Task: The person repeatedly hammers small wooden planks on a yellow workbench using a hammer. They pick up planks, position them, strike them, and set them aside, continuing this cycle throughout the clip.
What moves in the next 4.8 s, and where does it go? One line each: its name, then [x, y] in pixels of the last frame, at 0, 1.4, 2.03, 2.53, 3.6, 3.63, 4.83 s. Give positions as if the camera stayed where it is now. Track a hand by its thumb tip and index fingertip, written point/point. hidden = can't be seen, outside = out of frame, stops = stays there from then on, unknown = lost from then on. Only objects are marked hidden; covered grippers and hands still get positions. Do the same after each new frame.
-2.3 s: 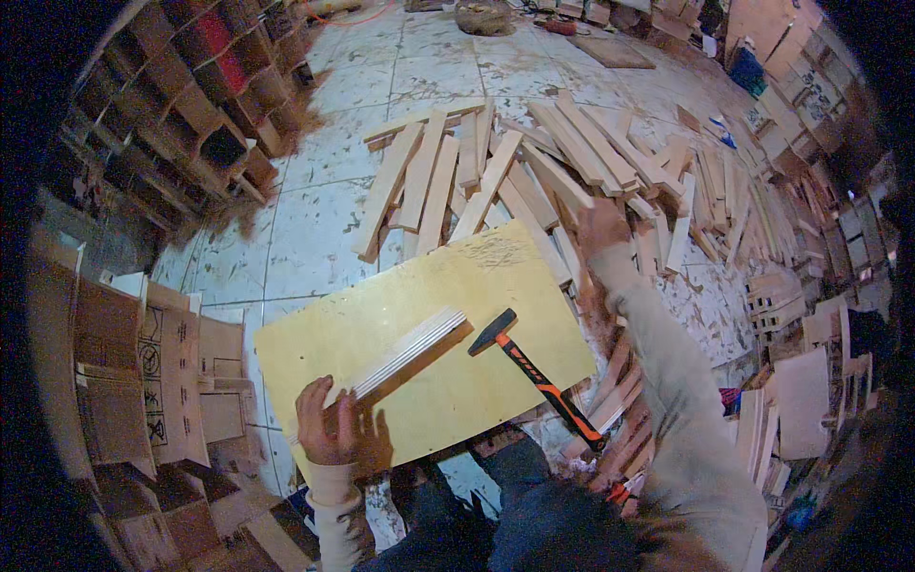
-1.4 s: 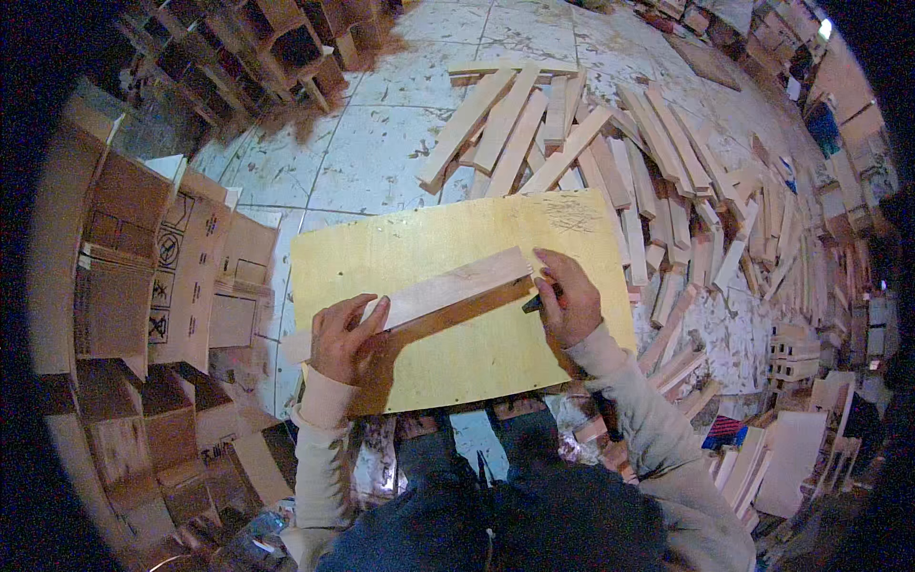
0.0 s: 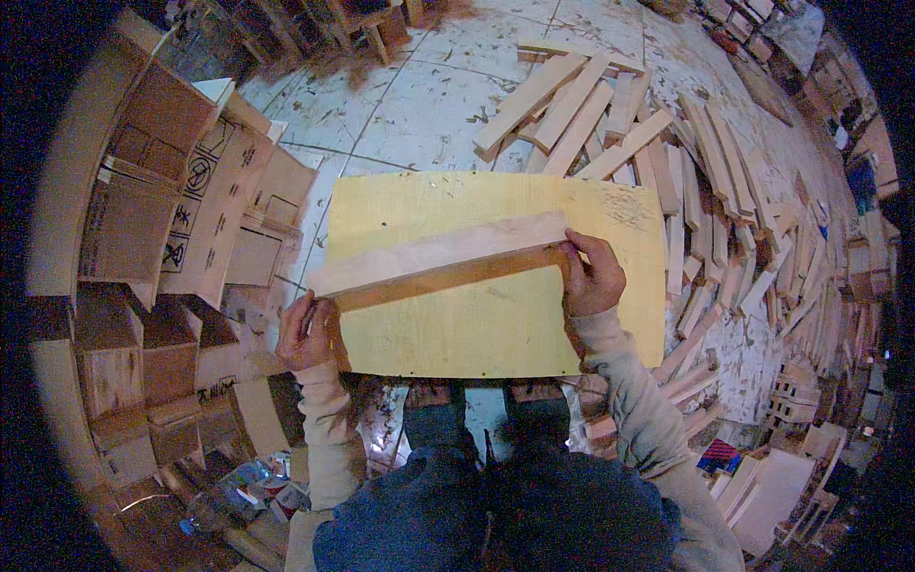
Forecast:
hammer with orange and black handle: [645, 391] [645, 391] [645, 391] [645, 391] [613, 322] [614, 323] [573, 279]
left hand: [321, 308]/[309, 295] [305, 306]/[298, 282] [305, 302]/[300, 283] [271, 359]/[268, 344] [535, 238]/[534, 224] [535, 238]/[533, 224] [499, 220]/[506, 184]
right hand: [570, 249]/[571, 233] [537, 256]/[532, 232] [535, 251]/[527, 228] [538, 255]/[528, 230] [610, 360]/[628, 355] [610, 364]/[626, 361] [588, 344]/[585, 355]

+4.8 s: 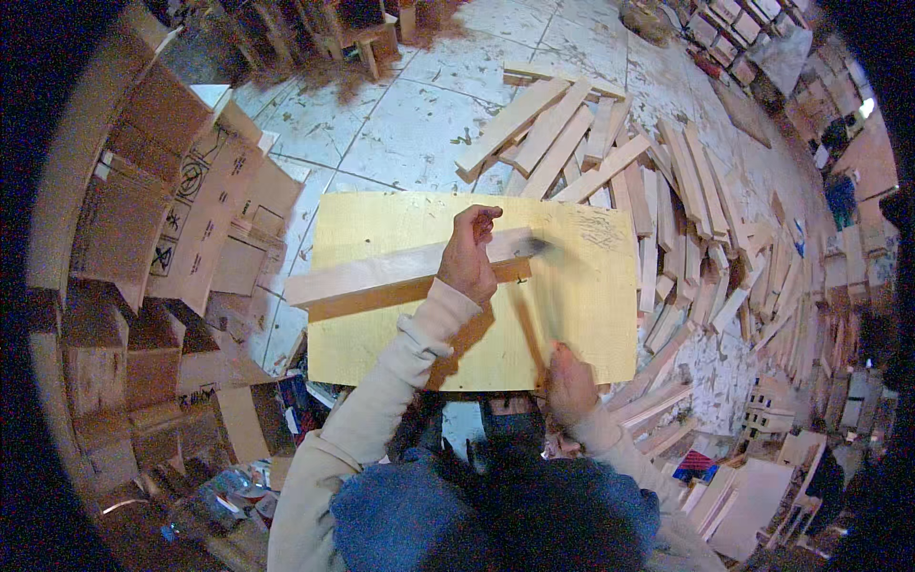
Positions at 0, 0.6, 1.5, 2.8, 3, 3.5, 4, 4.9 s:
hammer with orange and black handle: [546, 297] [567, 319] [488, 313] [488, 317] [480, 312] [488, 329] [473, 321] [554, 364]
light wooden plank: [407, 266] [412, 261] [509, 247] [510, 249] [511, 247] [510, 248] [512, 246] [524, 252]
left hand: [479, 240]/[486, 207] [401, 283]/[397, 244] [266, 410]/[263, 403] [428, 295]/[430, 271] [426, 297]/[426, 266] [416, 302]/[401, 262] [418, 305]/[400, 264] [443, 298]/[426, 258]
right hand: [561, 358]/[558, 370] [567, 367]/[569, 370] [506, 356]/[511, 371] [505, 368]/[517, 379] [506, 367]/[518, 381] [515, 377]/[526, 383] [509, 374]/[516, 373] [570, 403]/[581, 397]

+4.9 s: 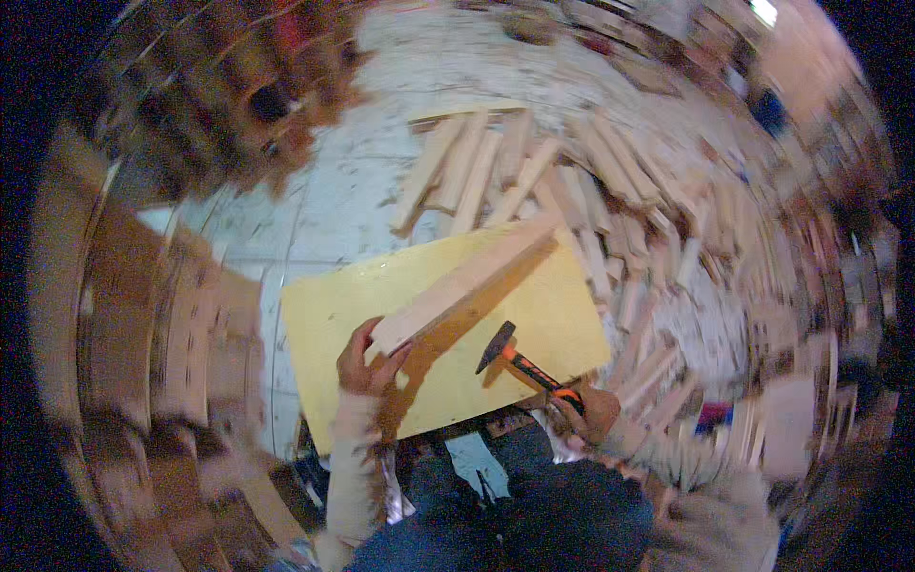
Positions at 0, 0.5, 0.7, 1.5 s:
hammer with orange and black handle: [529, 370] [564, 377] stops
light wooden plank: [465, 282] [628, 370] [767, 401] [747, 464]
bundle of thin wooden strips: hidden [623, 385] [757, 405] hidden
left hand: [408, 346]/[381, 316] [502, 357]/[480, 288] [436, 337]/[425, 297] [380, 378]/[375, 358]
right hand: [557, 400]/[567, 391] [649, 392]/[651, 364] [742, 420]/[766, 400] [617, 292]/[635, 279]

